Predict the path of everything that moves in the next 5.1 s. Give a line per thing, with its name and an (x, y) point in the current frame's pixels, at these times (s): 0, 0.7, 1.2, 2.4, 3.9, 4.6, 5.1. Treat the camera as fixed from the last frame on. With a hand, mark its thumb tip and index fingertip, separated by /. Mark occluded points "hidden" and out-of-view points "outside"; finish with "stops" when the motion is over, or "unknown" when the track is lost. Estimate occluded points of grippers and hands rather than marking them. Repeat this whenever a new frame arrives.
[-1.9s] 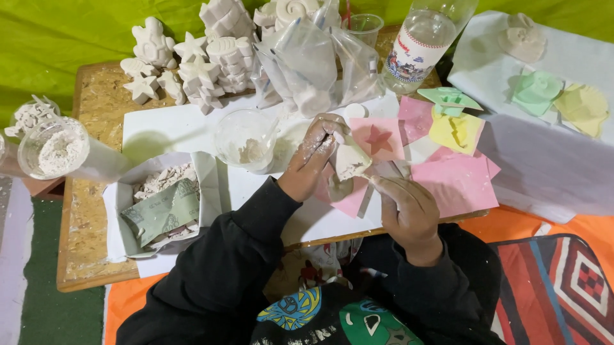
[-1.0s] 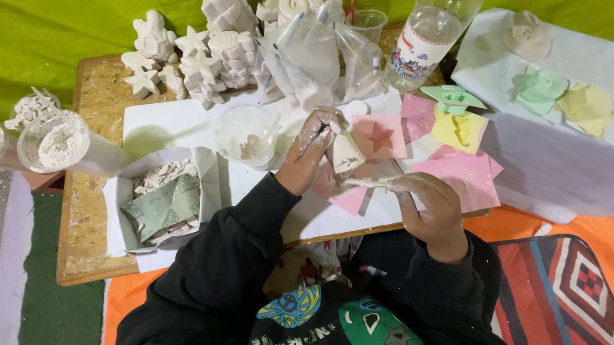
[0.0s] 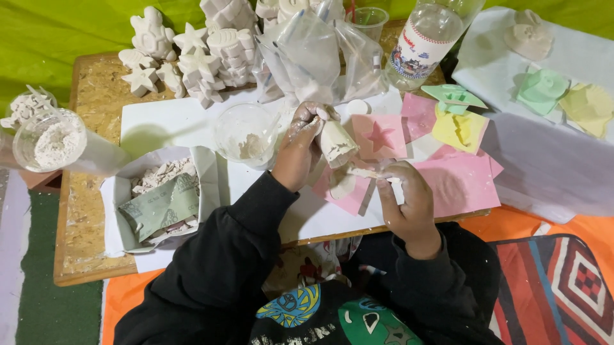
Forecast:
small plaster-coated cup: (338, 143) (337, 141) (346, 152) (344, 154) (335, 136) stops
plaster-coated stirring spoon: (372, 174) (378, 179) (369, 177) (371, 176) (391, 173) (365, 182) (370, 168)
left hand: (318, 120)/(325, 118) (318, 123)/(323, 117) (329, 128)/(336, 122) (326, 124)/(332, 119) (312, 114)/(312, 103) (315, 115)/(316, 106) (314, 116)/(315, 108)
right hand: (384, 176)/(379, 173) (406, 195)/(408, 187) (378, 185)/(372, 184) (380, 181)/(374, 182) (431, 188)/(427, 184) (395, 185)/(388, 183) (396, 181)/(392, 180)

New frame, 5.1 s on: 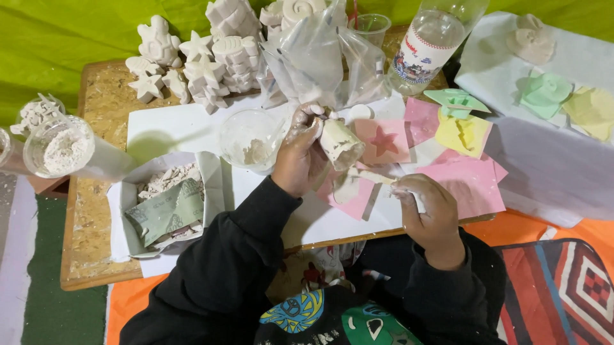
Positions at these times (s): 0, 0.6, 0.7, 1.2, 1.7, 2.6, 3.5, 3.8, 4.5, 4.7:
small plaster-coated cup: (342, 144) (342, 147) (342, 146) (342, 146) (341, 144) (341, 146) (341, 147) (345, 149) (333, 136) (330, 139)
plaster-coated stirring spoon: (374, 175) (373, 178) (371, 178) (371, 177) (372, 178) (373, 177) (397, 180) (357, 145) (341, 122) (342, 122)
left hand: (319, 124)/(320, 116) (319, 124)/(320, 116) (320, 123)/(320, 115) (320, 123)/(321, 114) (319, 124)/(319, 116) (320, 124)/(322, 114) (321, 128)/(324, 121) (324, 128)/(334, 123) (318, 140)/(316, 129) (312, 137)/(312, 123)
right hand: (400, 189)/(396, 188) (390, 192)/(388, 190) (385, 190)/(382, 190) (385, 188)/(382, 188) (386, 189)/(385, 191) (388, 191)/(385, 189) (437, 205)/(432, 204) (364, 154)/(364, 153) (341, 114)/(339, 94) (357, 112)/(356, 86)

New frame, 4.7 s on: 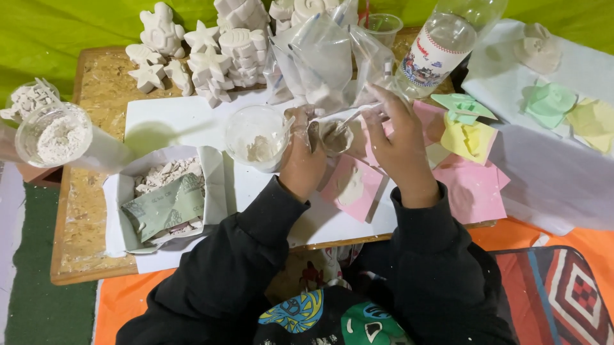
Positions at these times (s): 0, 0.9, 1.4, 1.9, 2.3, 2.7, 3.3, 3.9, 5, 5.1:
left hand: (317, 135)/(318, 120) (319, 200)/(320, 180) (319, 200)/(324, 186) (318, 201)/(324, 187) (318, 205)/(323, 186) (320, 208)/(321, 186) (325, 207)/(325, 192) (327, 213)/(329, 196) (326, 209)/(330, 195) (324, 209)/(329, 195)
right hand: (367, 112)/(368, 84) (407, 182)/(396, 168) (391, 183)/(395, 169) (398, 193)/(386, 179) (387, 191)/(382, 176) (378, 182)/(386, 162) (372, 188)/(373, 174) (374, 187)/(380, 191) (377, 186)/(384, 175) (374, 184)/(376, 173)

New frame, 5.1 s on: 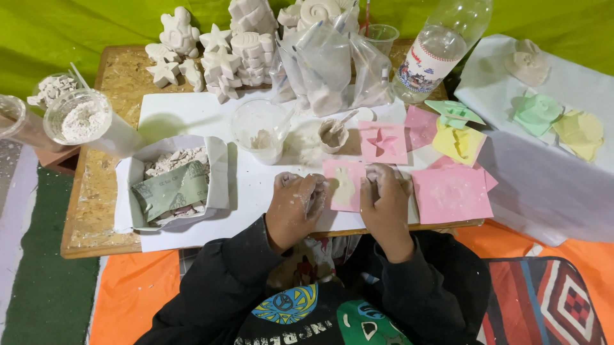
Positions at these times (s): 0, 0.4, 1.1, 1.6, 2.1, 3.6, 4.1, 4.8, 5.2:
pink paper sheet: (452, 195) (441, 190) (482, 187) (406, 185) (377, 195) (392, 195) (424, 161) (403, 171) (413, 163)
left hand: (318, 200)/(323, 186) (309, 189)/(316, 180) (297, 186)/(300, 184) (292, 185)/(294, 181) (299, 189)/(290, 187) (292, 182)/(295, 184) (296, 185)/(295, 186) (287, 179)/(301, 170) (286, 179)/(300, 168)
right hand: (365, 177)/(368, 166) (443, 170)/(462, 158) (516, 196)/(538, 198) (417, 205)/(434, 217) (410, 206)/(425, 218) (420, 198)/(441, 214) (427, 187)/(443, 208) (429, 196)/(448, 206) (440, 188)/(459, 207)

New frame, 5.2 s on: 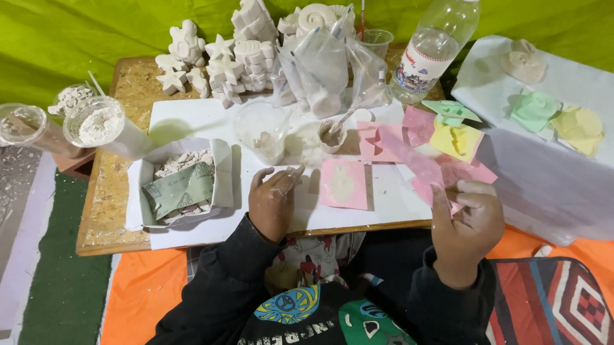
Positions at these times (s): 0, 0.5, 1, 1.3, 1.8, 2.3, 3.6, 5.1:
pink paper sheet: (411, 160) (419, 171) (351, 232) (371, 208) (362, 236) (415, 182) (412, 169) (355, 224)
left hand: (289, 178)/(302, 167) (293, 178)/(303, 171) (299, 178)/(299, 173) (297, 179)/(302, 175) (301, 181)/(299, 180) (285, 179)/(299, 177) (300, 181)/(300, 180) (294, 182)/(298, 173)
right hand: (436, 182)/(455, 200) (436, 191)/(448, 212) (388, 219)/(411, 233) (386, 206)/(413, 235) (399, 216)/(414, 231) (439, 190)/(456, 202) (429, 179)/(446, 203) (394, 216)/(413, 224)

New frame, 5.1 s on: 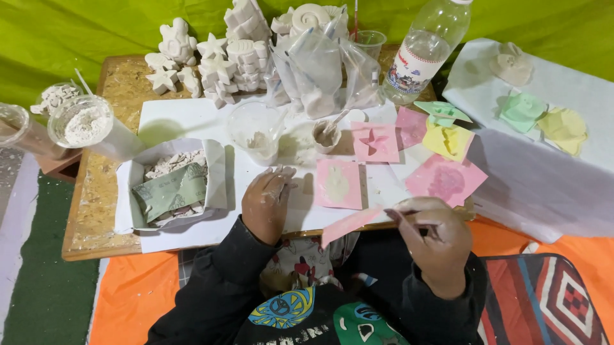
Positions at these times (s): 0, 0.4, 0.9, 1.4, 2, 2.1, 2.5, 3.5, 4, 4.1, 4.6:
pink paper sheet: (351, 224) (344, 223) (403, 188) (404, 161) (337, 228) (393, 178) (403, 172) (359, 205) (400, 189) (386, 176) (381, 181)
right hand: (390, 215)/(408, 223) (379, 200)/(397, 218) (415, 190)/(431, 206) (416, 190)/(435, 206) (377, 219)/(397, 224) (400, 198)/(422, 215) (413, 181)/(426, 207) (390, 216)/(412, 226) (405, 197)/(425, 206) (402, 199)/(423, 213) (410, 188)/(426, 207)

